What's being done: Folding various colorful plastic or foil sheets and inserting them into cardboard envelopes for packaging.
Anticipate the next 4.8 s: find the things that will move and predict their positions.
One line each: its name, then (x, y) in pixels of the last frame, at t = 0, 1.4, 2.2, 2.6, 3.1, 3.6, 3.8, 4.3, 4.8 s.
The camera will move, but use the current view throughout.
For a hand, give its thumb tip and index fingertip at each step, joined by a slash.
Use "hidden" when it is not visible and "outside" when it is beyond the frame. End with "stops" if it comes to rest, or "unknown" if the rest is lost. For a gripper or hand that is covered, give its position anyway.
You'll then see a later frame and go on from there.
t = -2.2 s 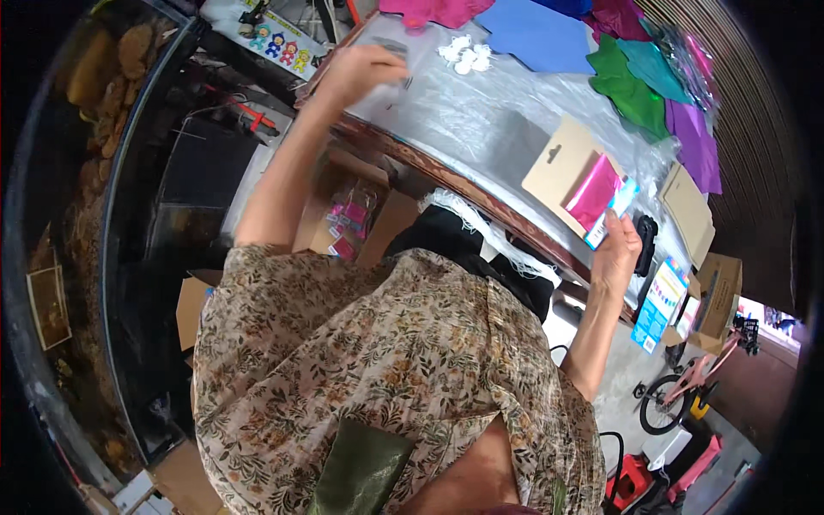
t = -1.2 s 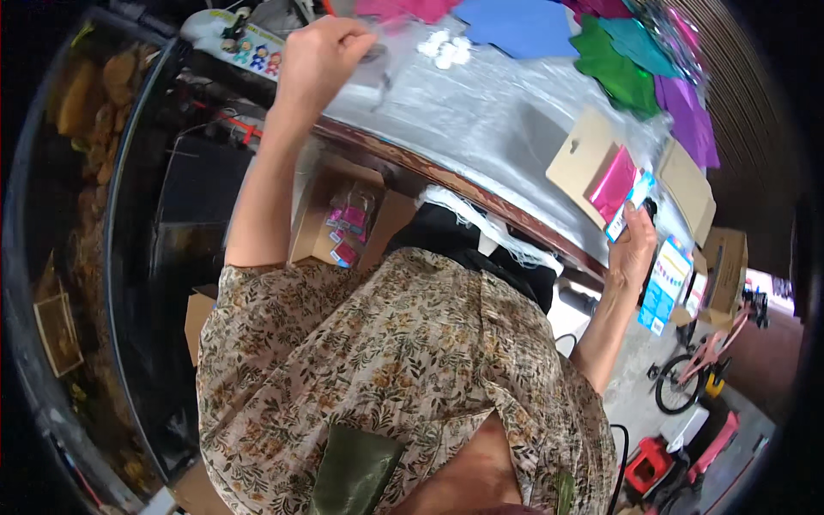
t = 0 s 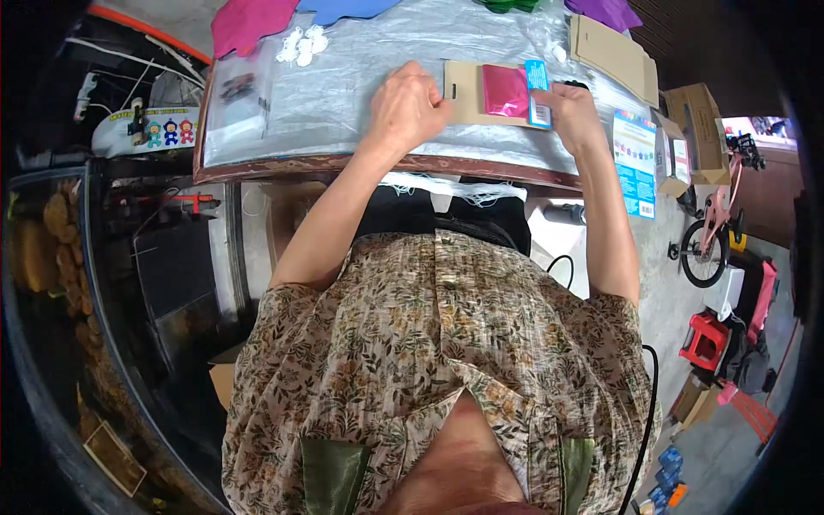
cardboard card with folded pink foil and blue label: (497, 94) (458, 91) (434, 86) (438, 44) (417, 50) (410, 50) (410, 47) (404, 56) (417, 57)
clear plastic sleeve: (435, 93) (412, 83) (388, 84) (412, 32) (398, 32) (398, 30) (404, 32) (395, 48) (405, 56)
left hand: (440, 104)/(427, 105) (441, 104)/(431, 106) (438, 92)/(433, 72) (381, 98)/(366, 79) (428, 93)/(446, 85) (436, 101)/(437, 77) (432, 104)/(431, 82) (426, 112)/(427, 98) (425, 112)/(436, 94)
right hand: (532, 93)/(531, 96) (486, 88)/(485, 91) (450, 84)/(454, 88) (482, 69)/(478, 64) (470, 87)/(469, 73) (484, 69)/(484, 54) (494, 71)/(479, 58) (488, 81)/(480, 75) (497, 80)/(501, 79)

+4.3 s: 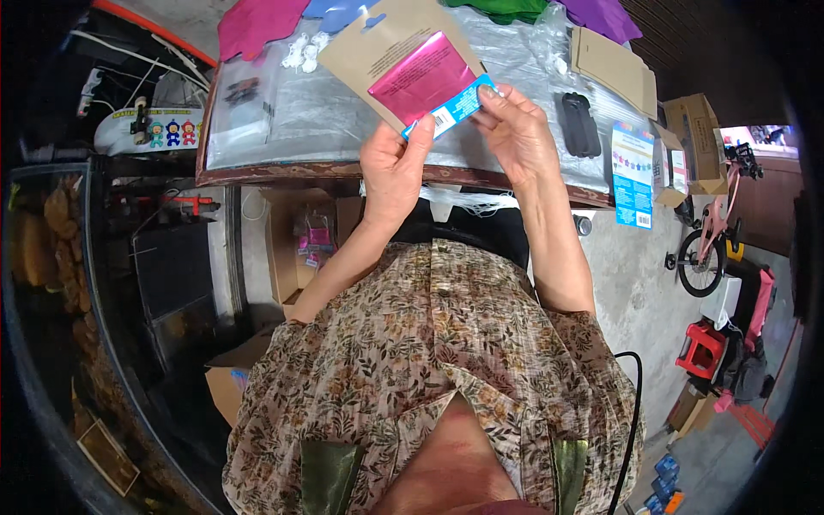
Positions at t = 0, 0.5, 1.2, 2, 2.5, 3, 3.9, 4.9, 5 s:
cardboard card with folded pink foil and blue label: (407, 67) (420, 68) (403, 47) (447, 71) (461, 92) (461, 100) (476, 124) (458, 94) (459, 98)
clear plastic sleeve: (399, 61) (417, 66) (400, 43) (443, 68) (461, 92) (466, 100) (476, 124) (459, 91) (460, 94)
left hand: (427, 123)/(429, 108) (426, 122)/(438, 105) (408, 115)/(425, 100) (363, 75)/(371, 80) (392, 94)/(392, 45) (398, 116)/(382, 45) (511, 195)/(440, 52) (423, 59)/(436, 62) (423, 62)/(436, 65)
right hand: (488, 93)/(481, 87) (497, 92)/(501, 91) (455, 113)/(450, 105) (518, 112)/(512, 103) (532, 116)/(527, 106) (533, 124)/(528, 113) (500, 126)/(491, 120) (504, 111)/(497, 108) (500, 115)/(494, 114)

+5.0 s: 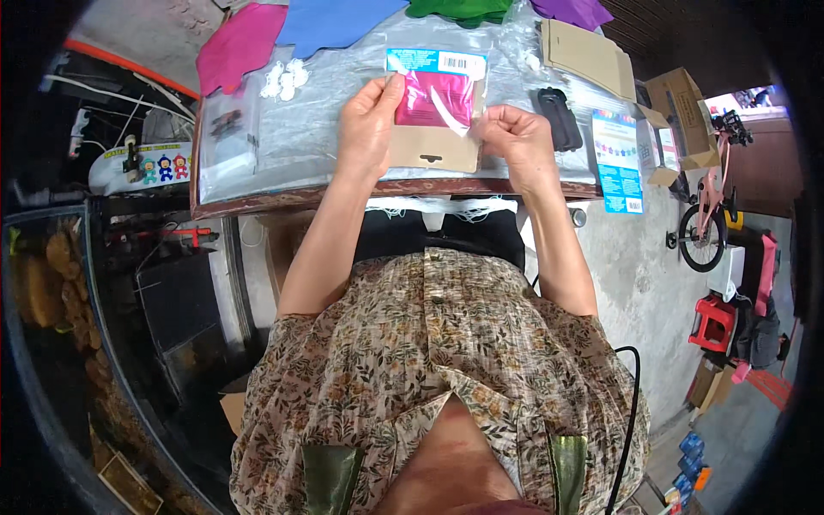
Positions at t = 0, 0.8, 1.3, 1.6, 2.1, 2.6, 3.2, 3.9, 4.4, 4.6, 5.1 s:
cardboard card with folded pink foil and blue label: (435, 109) (391, 116) (366, 114) (370, 112) (378, 117) (388, 120) (392, 124) (385, 127) (392, 126) stops
clear plastic sleeve: (435, 106) (394, 116) (368, 114) (373, 112) (381, 116) (392, 120) (395, 124) (389, 126) (396, 126) stops
left hand: (396, 79)/(409, 80) (429, 125)/(403, 109) (424, 116)/(403, 108) (420, 115)/(405, 116) (427, 117)/(418, 116) (432, 135)/(429, 95) (434, 134)/(426, 97) (432, 137)/(423, 96) (438, 136)/(419, 90) stops
right hand: (476, 121)/(471, 120) (589, 93)/(587, 84) (553, 72)/(552, 56) (460, 123)/(452, 112) (439, 97)/(439, 93) (482, 103)/(487, 100) (578, 79)/(576, 72) (511, 91)/(504, 80) (477, 106)/(477, 100) stops

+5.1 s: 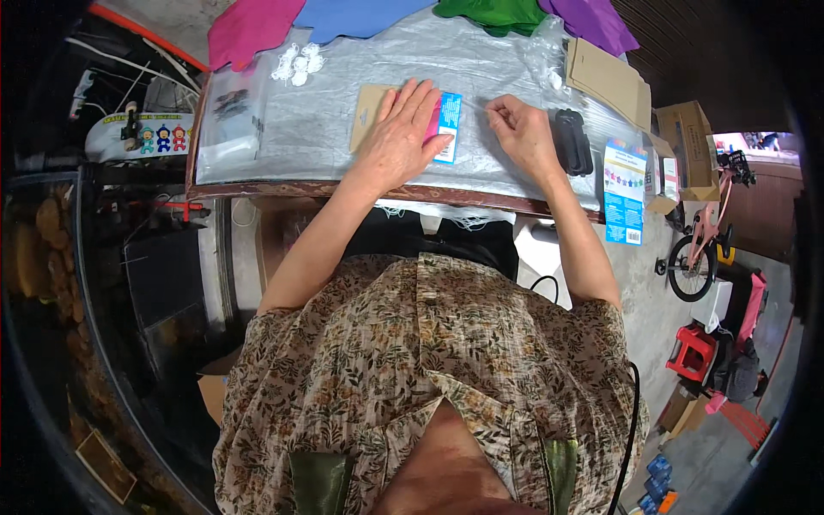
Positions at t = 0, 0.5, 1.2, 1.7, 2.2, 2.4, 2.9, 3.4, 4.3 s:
cardboard card with folded pink foil and blue label: (404, 121) (405, 118) (407, 115) (409, 94) (434, 121) (428, 126) (454, 166) (449, 168) (432, 126)
clear plastic sleeve: (408, 121) (409, 119) (410, 115) (412, 88) (434, 116) (428, 120) (454, 161) (449, 166) (432, 126)
right hand: (491, 114)/(492, 108) (488, 110)/(489, 107) (578, 95)/(575, 86) (504, 94)/(505, 86) (472, 100)/(462, 102) (464, 132)/(456, 136) (483, 108)/(481, 87) (487, 108)/(486, 100) (643, 147)/(652, 125)

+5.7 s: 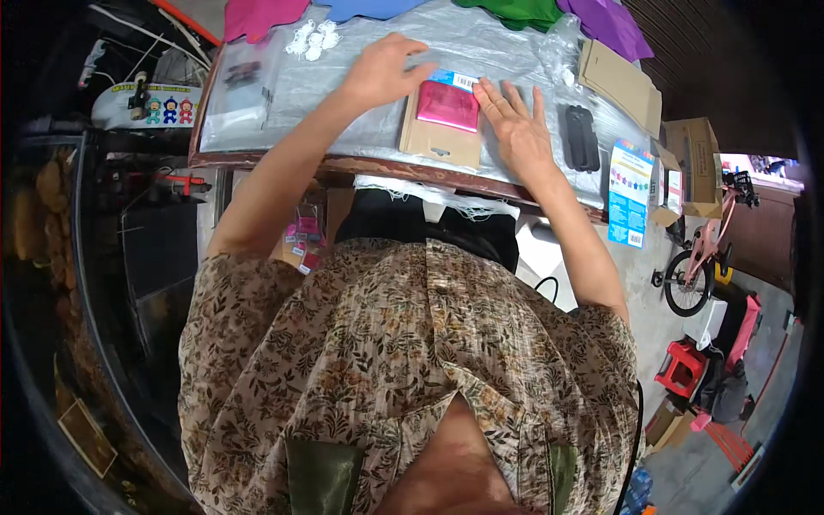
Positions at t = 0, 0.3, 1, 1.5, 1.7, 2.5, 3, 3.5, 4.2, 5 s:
cardboard card with folded pink foil and blue label: (444, 117) (449, 98) (179, 229) (301, 235) (302, 241) hidden hidden hidden hidden hidden
clear plastic sleeve: (444, 117) (449, 98) (179, 229) (301, 235) (302, 241) hidden hidden hidden hidden hidden
pink foil balloon sheet: (264, 14) (264, 14) (264, 14) (264, 14) (264, 14) (264, 14) outside outside (167, 2) outside
left hand: (420, 72)/(422, 59) (451, 59)/(428, 58) (207, 234)/(214, 240) (291, 256)/(289, 254) (262, 252)/(257, 251) (302, 15)/(290, 13) (292, 4)/(295, 4) outside (113, 3)/(117, 4) (424, 58)/(437, 58)
right hand: (505, 122)/(479, 87) (499, 82)/(489, 69) (520, 92)/(509, 90) (536, 117)/(527, 113) (525, 117)/(516, 112) (515, 115)/(507, 113) outside (295, 14)/(294, 5) (274, 27)/(287, 1) outside

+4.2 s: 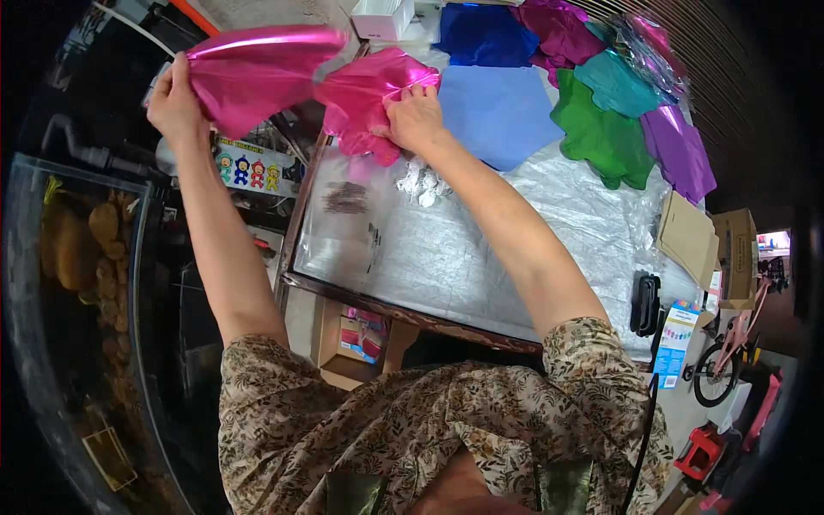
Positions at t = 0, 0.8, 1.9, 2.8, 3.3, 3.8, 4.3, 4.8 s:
pink foil balloon sheet: (255, 75) (530, 177) (530, 237) (545, 230) (537, 218) (548, 239) (538, 241) (526, 237)
left hand: (188, 56)/(193, 58) (541, 252)/(553, 255) (488, 147)/(484, 142) (549, 221)/(556, 193) (563, 259)/(568, 217) (575, 256)/(578, 228) (488, 147)/(483, 142) (491, 152)/(482, 142)
right hand: (373, 134)/(385, 103) (673, 189)/(666, 165) (560, 261)/(561, 225) (581, 260)/(593, 235) (575, 303)/(581, 301) (734, 366)/(748, 355) (669, 269)/(685, 240) (524, 267)/(522, 224)

